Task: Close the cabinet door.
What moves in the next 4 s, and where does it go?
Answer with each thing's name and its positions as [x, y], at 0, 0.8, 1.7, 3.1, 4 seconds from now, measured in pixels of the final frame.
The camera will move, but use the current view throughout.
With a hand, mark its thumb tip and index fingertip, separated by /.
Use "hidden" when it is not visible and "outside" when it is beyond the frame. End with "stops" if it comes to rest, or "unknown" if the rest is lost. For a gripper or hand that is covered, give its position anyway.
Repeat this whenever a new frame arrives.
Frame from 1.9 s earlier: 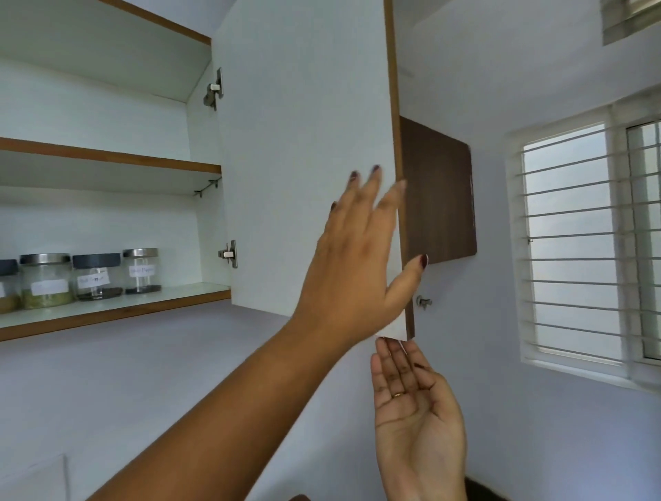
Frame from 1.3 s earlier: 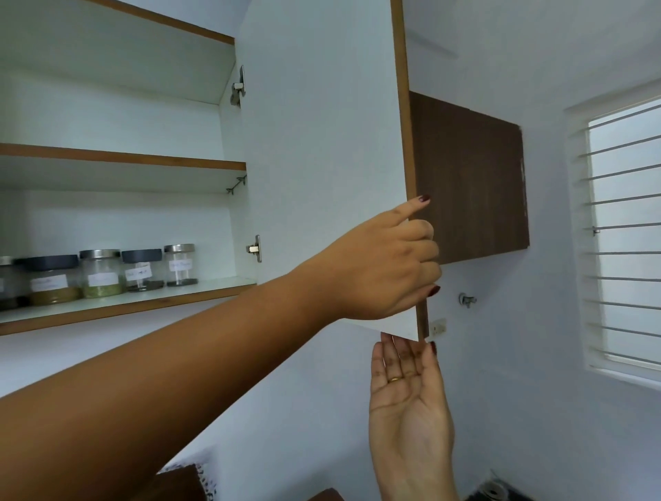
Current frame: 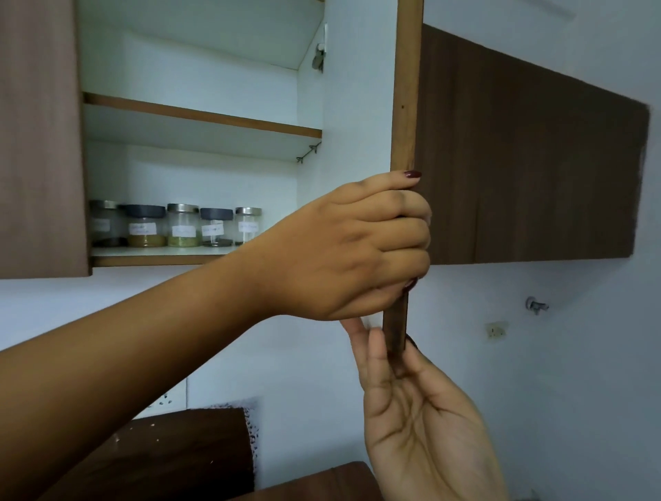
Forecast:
brown wooden cabinet door: [370, 134] [293, 128] [216, 134] [205, 140] [212, 157]
left hand: [411, 261]/[399, 257] [267, 263]/[276, 250] [118, 252]/[121, 179] [90, 237]/[77, 190] [109, 238]/[95, 197]
right hand: [406, 385]/[360, 315] [263, 399]/[246, 310] [111, 349]/[152, 301] [97, 293]/[113, 280] [141, 284]/[128, 275]

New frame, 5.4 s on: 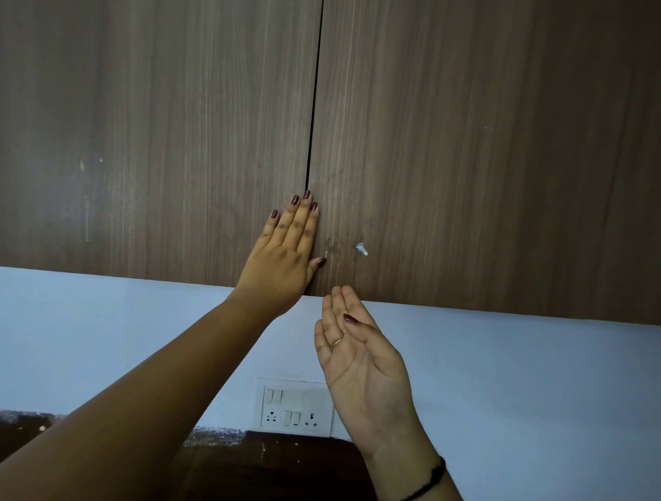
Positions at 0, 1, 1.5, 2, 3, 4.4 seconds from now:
left hand: [321, 252]/[310, 207] [351, 364]/[322, 292] [349, 443]/[314, 349] outside/[226, 456] outside [276, 431]/[245, 346]
right hand: [341, 322]/[338, 292] [434, 498]/[411, 397] outside/[427, 442] outside outside [303, 440]/[339, 358]

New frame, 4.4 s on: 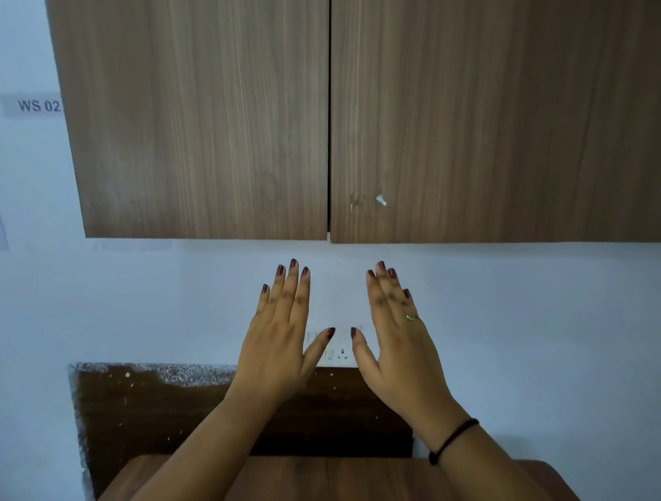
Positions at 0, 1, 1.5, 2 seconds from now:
left hand: [331, 326]/[303, 272] [330, 225]/[297, 164] [329, 208]/[291, 152] [330, 221]/[301, 169]
right hand: [350, 329]/[370, 273] [346, 231]/[388, 173] [352, 198]/[394, 145] [349, 220]/[385, 172]

